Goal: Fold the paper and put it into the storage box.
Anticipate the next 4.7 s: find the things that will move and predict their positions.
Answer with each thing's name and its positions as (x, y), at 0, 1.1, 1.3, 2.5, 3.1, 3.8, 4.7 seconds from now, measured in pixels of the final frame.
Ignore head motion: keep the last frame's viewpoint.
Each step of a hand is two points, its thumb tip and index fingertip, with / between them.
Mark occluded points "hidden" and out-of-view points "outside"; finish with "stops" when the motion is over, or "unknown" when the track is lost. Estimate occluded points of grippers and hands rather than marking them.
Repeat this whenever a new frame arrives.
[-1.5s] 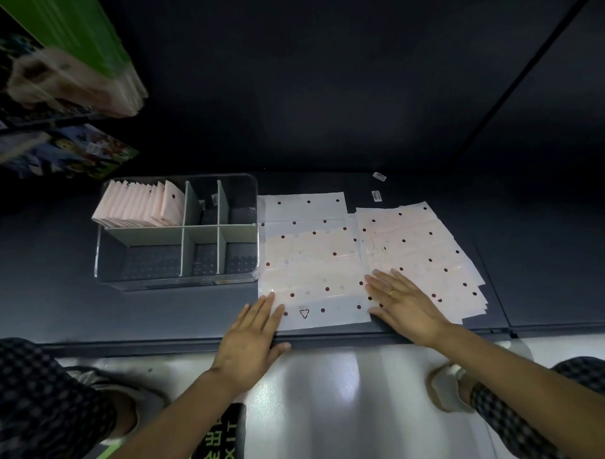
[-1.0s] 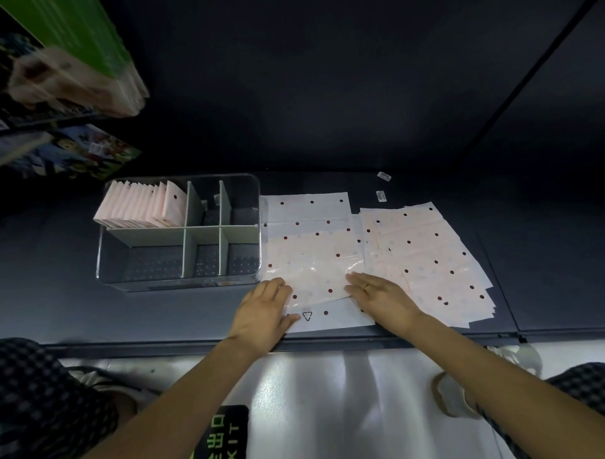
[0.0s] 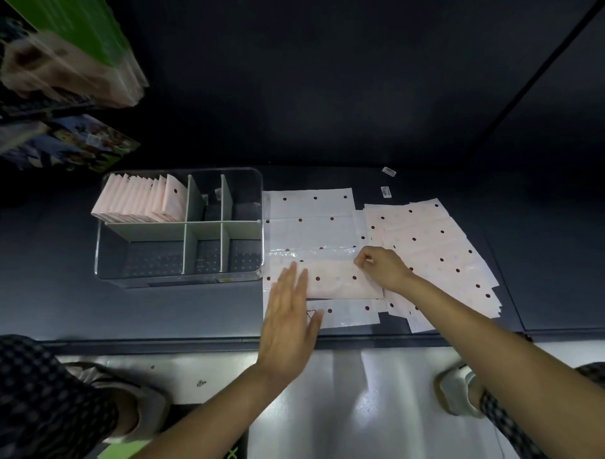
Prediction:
pink polka-dot paper bag: (326, 280) (329, 278) (331, 278) (319, 284) (318, 283) (317, 288) (313, 281)
left hand: (320, 304)/(304, 266) (333, 316)/(330, 275) (332, 318)/(330, 275) (304, 314)/(306, 306) (333, 347)/(320, 295) (332, 354)/(327, 302) (319, 317)/(317, 293)
right hand: (357, 258)/(357, 266) (354, 290)/(358, 258) (370, 293)/(366, 265) (330, 294)/(351, 299) (328, 286)/(345, 295) (305, 251)/(300, 244) (341, 311)/(334, 300)

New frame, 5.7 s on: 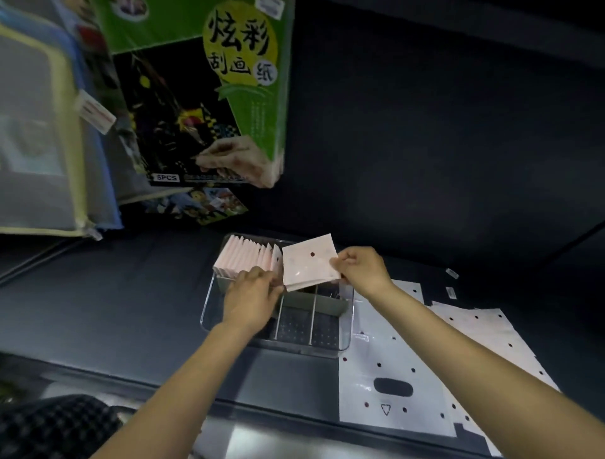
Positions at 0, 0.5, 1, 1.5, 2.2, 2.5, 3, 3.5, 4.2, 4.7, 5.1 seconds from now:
pink polka-dot paper bag: (309, 261) (293, 259) (279, 260) (281, 265) stops
pink polka-dot paper bag: (388, 352) (388, 352) (388, 352) (388, 352) (387, 347) (398, 372) (406, 395) (391, 382) stops
left hand: (280, 283)/(276, 278) (273, 282)/(278, 264) (263, 280)/(269, 265) (325, 302)/(326, 297) (361, 428)/(364, 391) (360, 434)/(375, 399) (364, 377)/(372, 377) (386, 455)/(389, 417) outside/(385, 417) (356, 458)/(359, 429) (365, 433)/(359, 417)
right hand: (332, 259)/(331, 267) (308, 254)/(308, 259) (273, 249)/(280, 269) (348, 301)/(352, 308) (423, 410)/(423, 409) (445, 429)/(453, 435) (458, 379)/(446, 377) (426, 358)/(427, 358) (401, 456)/(391, 414) outside/(452, 445) (452, 433)/(452, 434)

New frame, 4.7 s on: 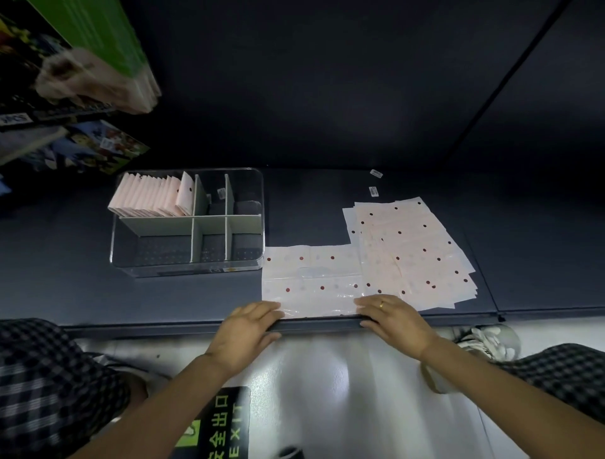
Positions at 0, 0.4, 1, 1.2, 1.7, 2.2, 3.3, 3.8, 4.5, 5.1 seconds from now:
pink polka-dot paper bag: (313, 281) (313, 280) (321, 275) (317, 276) (315, 276) (315, 276) (308, 301) (305, 285) stops
left hand: (278, 340)/(281, 319) (287, 321)/(283, 310) (291, 286)/(284, 257) (318, 306)/(313, 271) (317, 312)/(309, 272) (316, 313)/(313, 276) (291, 323)/(305, 306) (288, 299)/(283, 303) (313, 340)/(318, 296) (301, 357)/(308, 307)
right hand: (364, 327)/(362, 314) (362, 305)/(362, 305) (355, 254)/(353, 258) (352, 255)/(348, 258) (346, 261)/(344, 251) (359, 296)/(351, 270) (330, 322)/(315, 304) (318, 299)/(323, 295) (322, 285)/(330, 279) (299, 262)/(296, 253)

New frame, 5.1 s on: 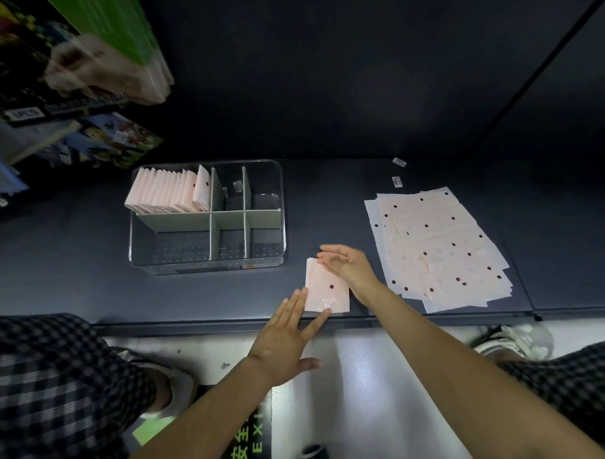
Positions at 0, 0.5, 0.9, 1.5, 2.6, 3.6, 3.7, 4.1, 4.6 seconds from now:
pink polka-dot paper bag: (327, 287) (328, 283) (324, 277) (230, 225) (207, 174) (202, 188) stops
left hand: (325, 358)/(331, 307) (322, 334)/(312, 290) (308, 303)/(310, 284) (220, 215)/(215, 212) (195, 202)/(204, 189) (273, 210)/(281, 202) (310, 235)/(320, 225) (321, 293)/(332, 274) (338, 294)/(345, 271)
right hand: (320, 259)/(318, 249) (337, 313)/(337, 309) (341, 278)/(336, 282) (238, 209)/(246, 215) (204, 178)/(212, 184) (337, 221)/(341, 223) (394, 243)/(403, 235) (430, 267)/(437, 266) (430, 260)/(428, 259)

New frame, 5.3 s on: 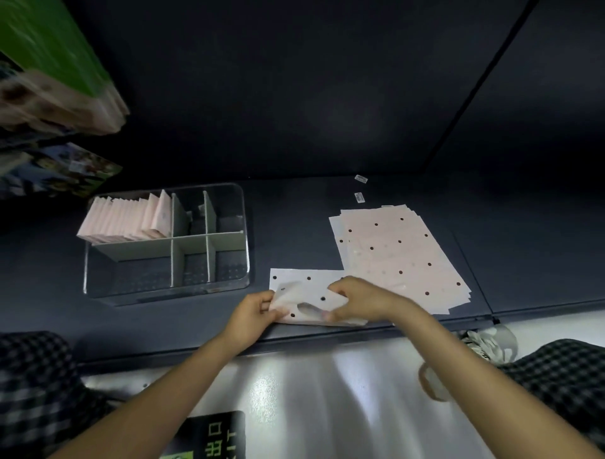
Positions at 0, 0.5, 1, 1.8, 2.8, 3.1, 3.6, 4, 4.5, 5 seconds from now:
left hand: (287, 311)/(287, 311) (289, 310)/(285, 295) (306, 354)/(303, 304) (285, 310)/(287, 301) (308, 330)/(307, 289) (309, 329)/(308, 290) (309, 321)/(308, 290) (294, 341)/(294, 330) (294, 311)/(293, 306) (314, 318)/(309, 293)
right hand: (318, 316)/(346, 299) (321, 271)/(326, 271) (330, 310)/(327, 300) (344, 304)/(342, 306) (344, 272)/(346, 264) (306, 306)/(303, 280) (355, 302)/(351, 295) (297, 339)/(306, 331) (314, 311)/(320, 319) (315, 306)/(324, 309)

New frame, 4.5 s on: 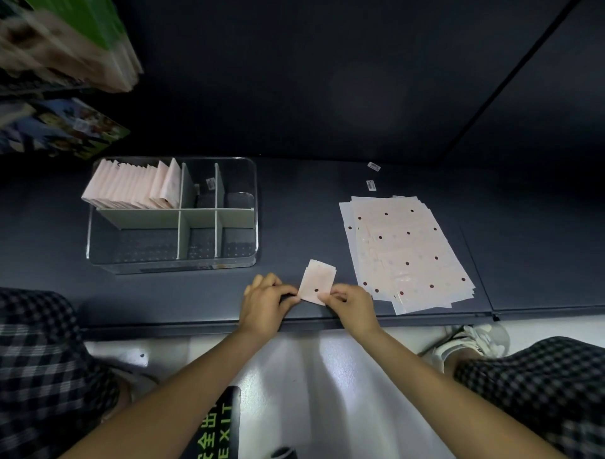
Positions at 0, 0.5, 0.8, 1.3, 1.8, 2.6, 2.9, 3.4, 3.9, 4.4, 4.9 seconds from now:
small pink polka-dot paper bag: (317, 282) (322, 277) (320, 279) (317, 282) (302, 290) (198, 230) (180, 245) (185, 237) (194, 238) stops
small pink polka-dot paper bag: (408, 253) (408, 253) (408, 253) (408, 253) (408, 253) (408, 253) (408, 253) (408, 253) (407, 255) (384, 252) (320, 283)
left hand: (300, 293)/(298, 289) (320, 302)/(316, 277) (325, 335)/(321, 285) (316, 345)/(325, 296) (294, 298)/(284, 282) (176, 255)/(173, 239) (165, 245)/(173, 231) (177, 251)/(181, 243) (280, 286)/(286, 270) (303, 304)/(310, 277) (296, 286)/(291, 291)
right hand: (320, 295)/(325, 303) (320, 290)/(329, 294) (330, 282)/(331, 288) (320, 264)/(309, 252) (315, 279)/(318, 279) (205, 225)/(209, 232) (183, 233)/(186, 241) (316, 244)/(318, 231) (403, 281)/(403, 278) (363, 274)/(361, 277) (325, 266)/(324, 291)

